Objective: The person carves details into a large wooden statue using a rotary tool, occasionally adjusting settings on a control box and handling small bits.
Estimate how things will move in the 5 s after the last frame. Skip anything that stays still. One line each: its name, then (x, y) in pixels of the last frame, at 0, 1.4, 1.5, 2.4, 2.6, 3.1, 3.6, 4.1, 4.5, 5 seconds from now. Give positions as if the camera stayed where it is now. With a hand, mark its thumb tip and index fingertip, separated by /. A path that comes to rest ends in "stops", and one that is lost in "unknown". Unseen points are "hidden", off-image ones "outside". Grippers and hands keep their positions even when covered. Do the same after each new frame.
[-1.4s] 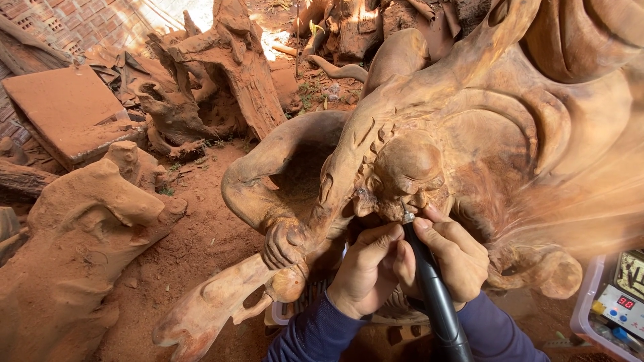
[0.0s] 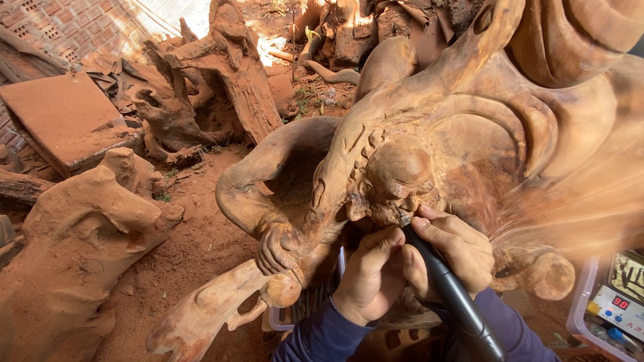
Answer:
black rotary carving tool: (451, 290) (463, 286) (463, 287) (466, 288) (487, 294) (504, 271) (494, 275) (490, 270) stops
left hand: (401, 234)/(400, 250) (409, 232)/(413, 241) (409, 232)/(413, 241) (414, 233)/(418, 249) (432, 244)/(438, 258) (435, 226)/(439, 253) (433, 226)/(436, 249) (426, 223)/(432, 243) (426, 223)/(433, 248) (427, 225)/(429, 250)
right hand: (407, 249)/(417, 226) (418, 242)/(426, 221) (419, 242)/(427, 221) (428, 243)/(434, 219) (452, 261)/(452, 228) (460, 240)/(456, 212) (456, 241)/(457, 217) (449, 236)/(452, 215) stops

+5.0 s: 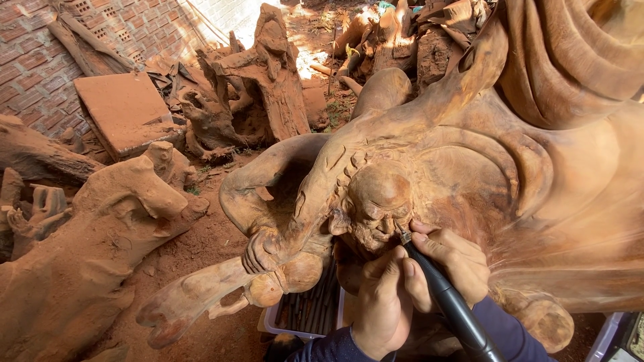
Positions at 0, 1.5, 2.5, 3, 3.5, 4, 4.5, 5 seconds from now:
black rotary carving tool: (449, 300) (463, 299) (472, 296) (478, 296) (475, 298) (433, 325) (416, 319) (411, 315)
left hand: (403, 249)/(401, 274) (408, 250)/(409, 274) (413, 248)/(411, 282) (416, 250)/(416, 278) (420, 250)/(425, 272) (392, 274)/(395, 290) (385, 260)/(388, 286) (385, 256)/(388, 279)
right hand: (409, 260)/(417, 242) (420, 262)/(422, 237) (426, 258)/(426, 233) (429, 257)/(429, 232) (433, 256)/(434, 234) (391, 289)/(405, 264) (376, 271)/(387, 258) (371, 264)/(380, 254)

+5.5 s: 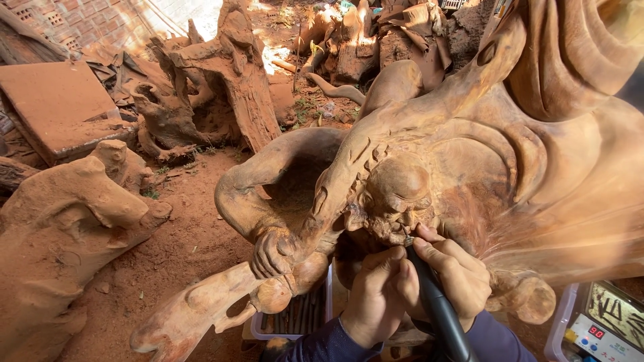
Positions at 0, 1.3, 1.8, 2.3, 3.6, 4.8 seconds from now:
black rotary carving tool: (440, 307) (438, 305) (438, 304) (440, 305) (448, 299) (470, 294)
left hand: (400, 248)/(404, 281) (401, 251)/(406, 278) (399, 250)/(406, 278) (401, 252)/(405, 276) (407, 251)/(406, 280) (420, 248)/(413, 277)
right hand: (406, 263)/(416, 247) (407, 265)/(421, 247) (408, 266)/(421, 247) (411, 267)/(422, 246) (422, 263)/(429, 245) (438, 258)/(442, 239)

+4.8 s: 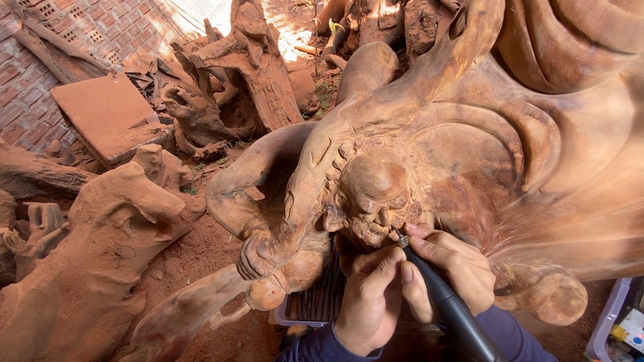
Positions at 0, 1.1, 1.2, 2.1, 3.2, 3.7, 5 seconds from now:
black rotary carving tool: (448, 302) (511, 307) (525, 285) (514, 253) (516, 254) (518, 257) (523, 282)
left hand: (400, 248)/(393, 280) (438, 264)/(448, 265) (444, 258)/(456, 246) (429, 239)/(439, 220) (431, 239)/(442, 221) (433, 240)/(446, 225) (432, 248)/(444, 265)
right hand: (406, 264)/(415, 242) (460, 282)/(451, 250) (462, 265)/(451, 240) (444, 236)/(432, 217) (446, 238)/(432, 220) (445, 238)/(432, 217) (451, 250)/(441, 231)

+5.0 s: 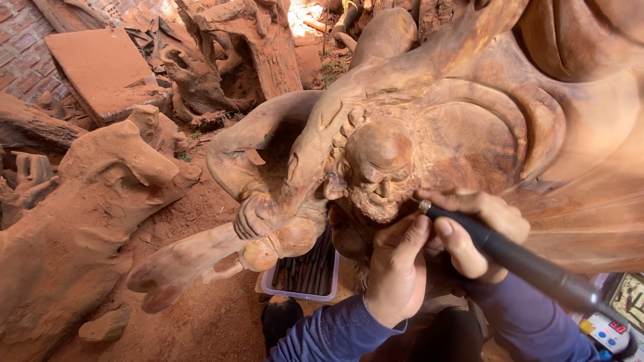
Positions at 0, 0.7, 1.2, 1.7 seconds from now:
black rotary carving tool: (505, 253) (406, 272) (401, 269) (431, 304)
left hand: (423, 218)/(433, 235) (374, 222)/(380, 232) (372, 219)/(376, 237) (382, 251)/(398, 258)
right hand: (441, 219)/(435, 202) (352, 225)/(370, 211) (357, 219)/(374, 210) (421, 240)/(423, 238)

